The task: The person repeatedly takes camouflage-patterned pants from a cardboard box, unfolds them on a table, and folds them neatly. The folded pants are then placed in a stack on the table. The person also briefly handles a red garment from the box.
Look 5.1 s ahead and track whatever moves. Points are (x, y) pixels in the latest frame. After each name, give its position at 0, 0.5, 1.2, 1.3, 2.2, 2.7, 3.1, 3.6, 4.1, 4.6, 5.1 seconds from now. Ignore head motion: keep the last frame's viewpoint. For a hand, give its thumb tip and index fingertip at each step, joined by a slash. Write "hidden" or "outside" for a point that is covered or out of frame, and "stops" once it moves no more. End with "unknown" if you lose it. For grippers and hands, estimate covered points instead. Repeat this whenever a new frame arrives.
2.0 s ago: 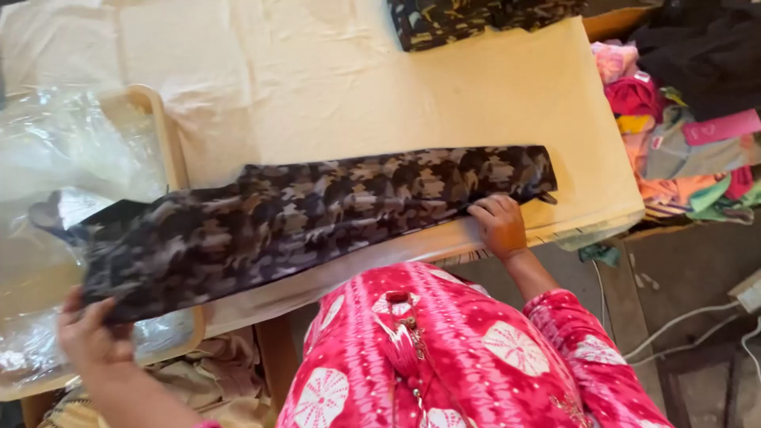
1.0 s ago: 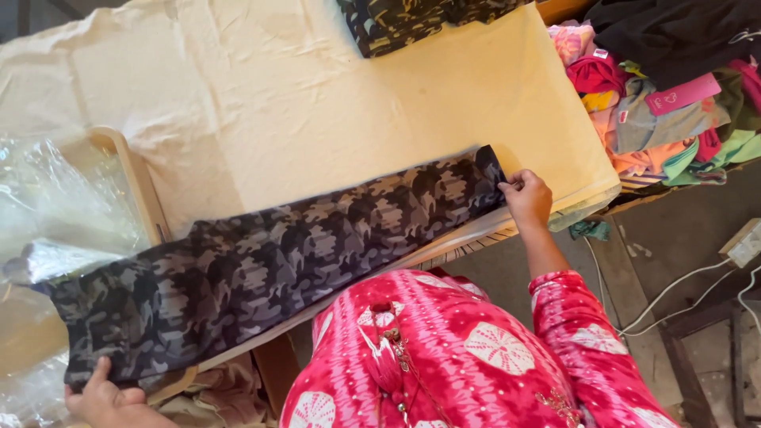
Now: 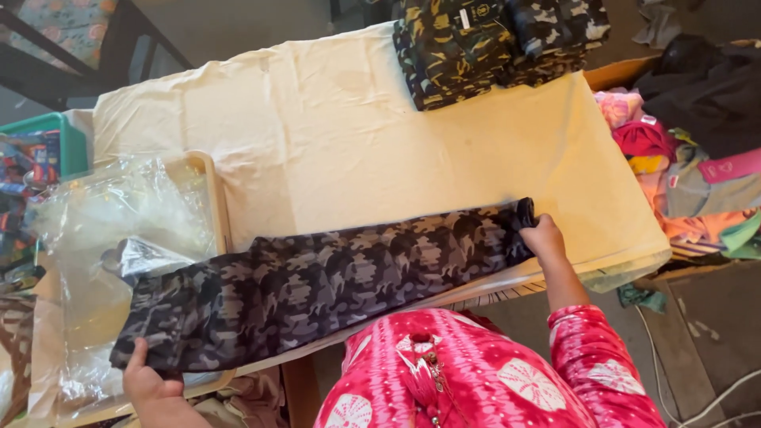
grey-brown camouflage pants: (333, 276) (333, 282) (439, 233) (436, 233) (368, 244) (361, 244) (358, 254) (357, 251) (358, 253) stops
left hand: (141, 338)/(147, 330) (120, 296)/(123, 271) (242, 301)/(232, 303) (240, 304)/(229, 306) (329, 247)/(339, 245) (331, 264)/(313, 242) (314, 277)/(302, 260) (422, 300)/(435, 289) (469, 282)/(470, 275) (473, 277)/(468, 267) (469, 286)/(464, 291)
right hand: (523, 227)/(537, 220) (571, 173)/(552, 172) (683, 152)/(667, 154) (685, 146)/(668, 146) (403, 242)/(403, 226) (457, 271)/(471, 237) (469, 283)/(461, 271) (476, 284)/(475, 275) (488, 244)/(484, 238) (476, 199)/(472, 193) (475, 194)/(473, 189)

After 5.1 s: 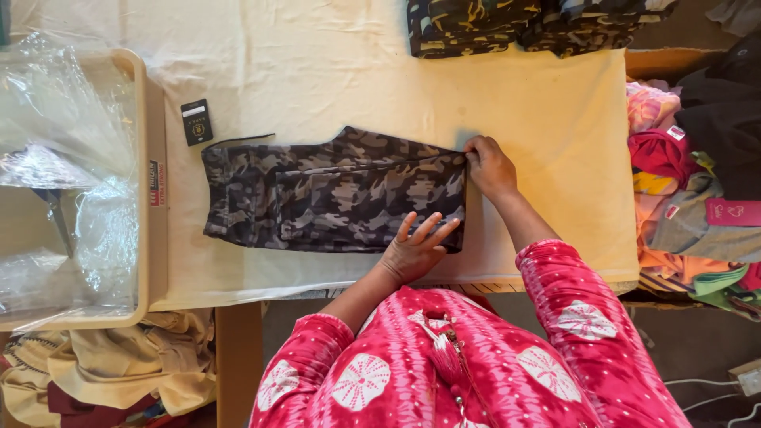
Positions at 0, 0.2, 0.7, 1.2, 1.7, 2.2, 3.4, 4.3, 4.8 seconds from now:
grey-brown camouflage pants: (338, 194) (339, 194) (329, 192) (335, 194) (336, 195) (338, 193) (289, 198) (294, 197) (300, 195)
left hand: (441, 248)/(433, 252) (440, 256)/(446, 252) (432, 283)/(445, 241) (356, 260)/(355, 232) (346, 259)/(347, 234) (313, 227)/(309, 225) (300, 216)/(292, 182) (265, 222)/(239, 198) (248, 231)/(210, 209)
right hand: (469, 154)/(469, 148) (471, 151)/(470, 146) (436, 188)/(458, 166) (408, 197)/(416, 166) (445, 218)/(473, 214) (450, 222)/(469, 226) (325, 250)/(325, 234) (299, 216)/(294, 180) (290, 230)/(286, 191)

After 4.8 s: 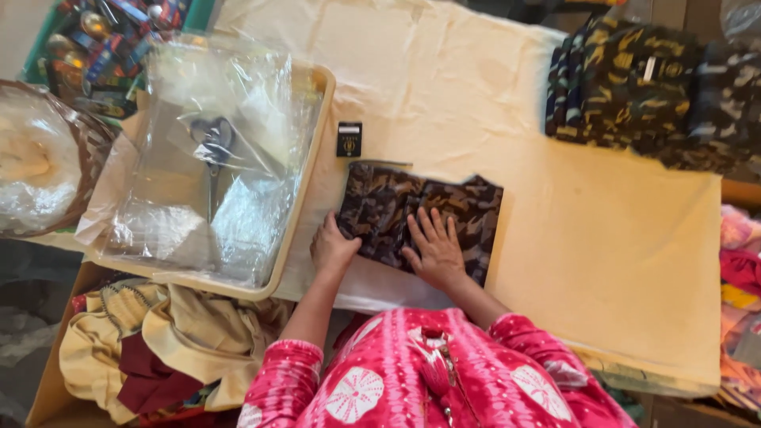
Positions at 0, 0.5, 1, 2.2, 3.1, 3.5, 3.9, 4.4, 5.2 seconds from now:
grey-brown camouflage pants: (419, 222) (444, 225) (456, 228) (455, 226) (455, 226) (456, 225) (463, 227) (466, 225) (649, 119)
left hand: (358, 240)/(331, 211) (415, 237)/(408, 208) (438, 251)/(438, 234) (420, 259)/(404, 234) (420, 258)/(405, 233) (422, 258)/(405, 234) (429, 259)/(414, 237) (431, 262)/(417, 241) (413, 273)/(397, 248)
right hand: (403, 251)/(411, 215) (463, 222)/(454, 211) (472, 239)/(487, 221) (510, 206)/(519, 183) (495, 227)/(492, 232) (485, 235)/(493, 242) (502, 211)/(502, 225) (488, 208)/(486, 211) (663, 115)/(681, 88)

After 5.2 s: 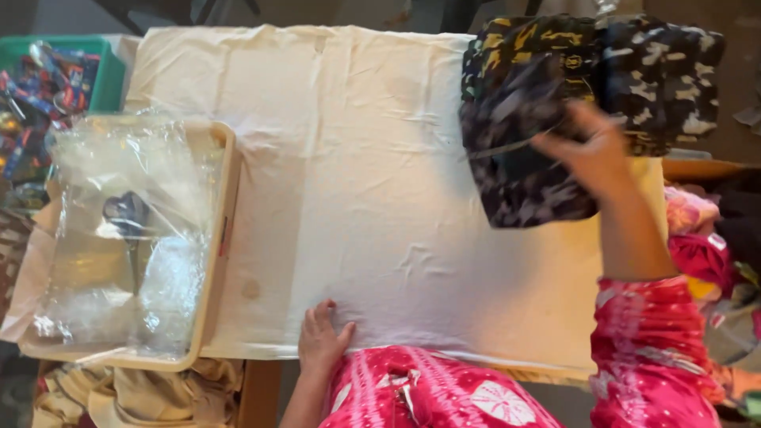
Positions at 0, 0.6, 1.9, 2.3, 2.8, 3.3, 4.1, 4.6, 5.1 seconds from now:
grey-brown camouflage pants: (529, 145) (548, 62) hidden hidden hidden hidden hidden hidden hidden
pale yellow garment: (143, 398) (143, 398) (150, 387) (171, 380) (166, 406) (153, 417) outside stops
left hand: (351, 326)/(330, 304) (358, 336)/(334, 313) (252, 373)/(204, 367) (198, 424)/(185, 414) outside outside (265, 381)/(258, 377) outside outside
right hand: (538, 141)/(553, 110) (574, 50)/(584, 32) (409, 237)/(393, 223) (411, 237)/(397, 225) (408, 235)/(392, 223) (409, 235)/(391, 221) (412, 242)/(404, 226) (407, 243)/(397, 229) (347, 306)/(336, 290)

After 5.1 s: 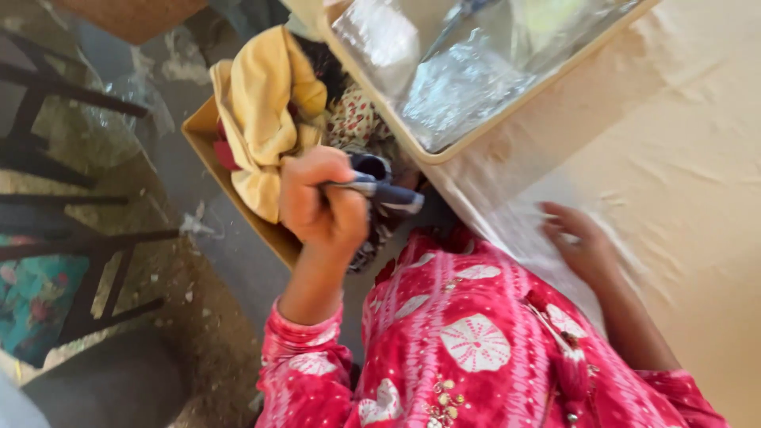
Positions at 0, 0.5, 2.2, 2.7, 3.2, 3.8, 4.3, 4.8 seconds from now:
navy camouflage pants: (375, 202) (500, 215) hidden (655, 280) (661, 274) (630, 238) (649, 251) (639, 261)
left hand: (338, 172)/(340, 171) (575, 232)/(569, 216) (631, 300)/(667, 274) (512, 144)/(532, 171) (499, 199)/(490, 170) (477, 187)/(475, 183) (511, 169)/(493, 155) (531, 152)/(516, 142)
right hand: (545, 230)/(546, 209) (526, 247)/(522, 233) unknown

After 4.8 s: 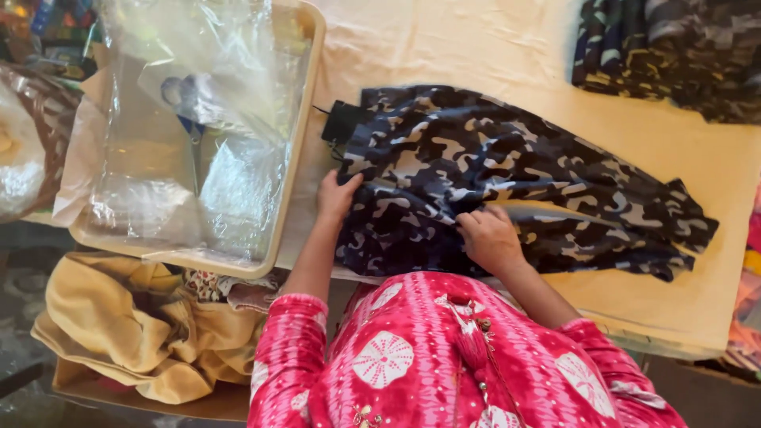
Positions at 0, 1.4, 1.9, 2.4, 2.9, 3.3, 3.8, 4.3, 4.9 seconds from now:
navy camouflage pants: (499, 190) (537, 214) (576, 218) (547, 220) (544, 210) stops
left hand: (362, 176)/(349, 174) (426, 219)/(411, 204) (432, 245)/(387, 230) (436, 201)/(416, 184) (383, 222)/(370, 210) (414, 218)/(399, 212) (419, 142)/(431, 159) (380, 174)/(377, 169) (412, 205)/(397, 199)
right hand: (459, 231)/(461, 222) (507, 235)/(489, 248) (648, 254)/(669, 248) (666, 169)/(679, 160) (477, 230)/(483, 208) (436, 254)/(427, 229) (494, 185)/(491, 175) (447, 240)/(443, 211) (432, 235)/(420, 214)

